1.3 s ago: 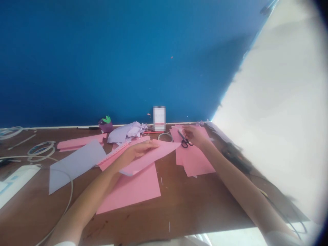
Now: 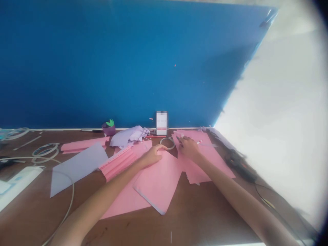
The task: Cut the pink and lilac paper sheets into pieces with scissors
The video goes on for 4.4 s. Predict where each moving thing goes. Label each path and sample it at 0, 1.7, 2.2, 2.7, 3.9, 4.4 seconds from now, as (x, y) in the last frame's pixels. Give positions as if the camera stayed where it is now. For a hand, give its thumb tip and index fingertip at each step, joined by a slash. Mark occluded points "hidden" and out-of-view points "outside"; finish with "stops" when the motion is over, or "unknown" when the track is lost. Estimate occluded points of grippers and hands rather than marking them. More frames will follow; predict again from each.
pink paper sheet with lilac edge: (159, 180) (163, 199) stops
lilac paper sheet: (78, 167) (78, 167) (81, 163) (89, 155) (166, 173) (158, 168)
left hand: (159, 157)/(167, 148) (96, 147)/(95, 143) unknown
right hand: (183, 144)/(180, 141) (186, 146)/(186, 144) (186, 146)/(187, 143) (186, 145)/(187, 146) (183, 147)/(185, 147) (188, 150)/(182, 144)

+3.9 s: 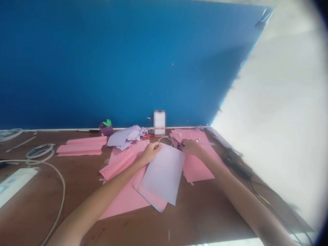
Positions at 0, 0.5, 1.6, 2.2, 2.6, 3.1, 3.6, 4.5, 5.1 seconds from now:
lilac paper sheet: (163, 172) (155, 167) (158, 164) (156, 167) (157, 168) (156, 162) stops
black-handled scissors: (179, 145) (183, 144) (187, 154) stops
left hand: (162, 146)/(160, 150) (157, 142)/(154, 147) (157, 144)/(157, 143) (158, 145)/(160, 144) (159, 152)/(160, 148) (158, 145)/(158, 143) stops
right hand: (181, 146)/(183, 146) (185, 149)/(180, 143) (189, 157)/(184, 152) (188, 155)/(184, 150) (187, 155)/(183, 151) (190, 158)/(185, 153) stops

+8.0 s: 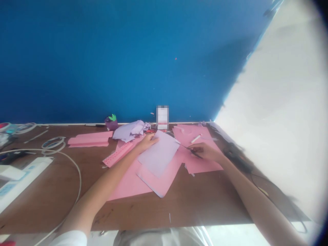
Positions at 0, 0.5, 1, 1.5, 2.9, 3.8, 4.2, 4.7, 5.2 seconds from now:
lilac paper sheet: (159, 152) (159, 152) (159, 152) (159, 152) (159, 154) (159, 144) (158, 142) (159, 144) (158, 145)
black-handled scissors: (188, 148) (190, 148) (190, 149) (190, 149) (187, 148) (179, 138) (179, 136) stops
left hand: (160, 139)/(160, 138) (159, 139)/(160, 137) (160, 139)/(160, 137) (160, 139)/(160, 137) (160, 139)/(160, 139) (159, 132)/(158, 130) (158, 132)/(158, 130) (158, 134)/(157, 131) (158, 131)/(156, 130)
right hand: (192, 154)/(187, 150) (194, 153)/(189, 150) (194, 153)/(189, 150) (194, 153)/(189, 149) (192, 153)/(186, 150) (185, 140)/(179, 139) (184, 140)/(178, 137) (186, 139)/(180, 134) (186, 139)/(179, 134)

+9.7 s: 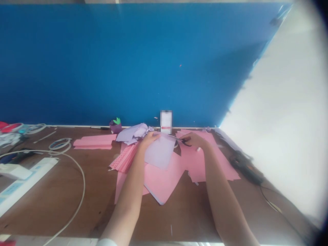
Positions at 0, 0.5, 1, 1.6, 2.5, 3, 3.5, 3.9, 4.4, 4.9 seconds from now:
right hand: (189, 143)/(179, 140) (185, 142)/(178, 140) (185, 142)/(178, 139) (184, 142)/(177, 139) (183, 142)/(176, 138) (181, 142)/(174, 138) stops

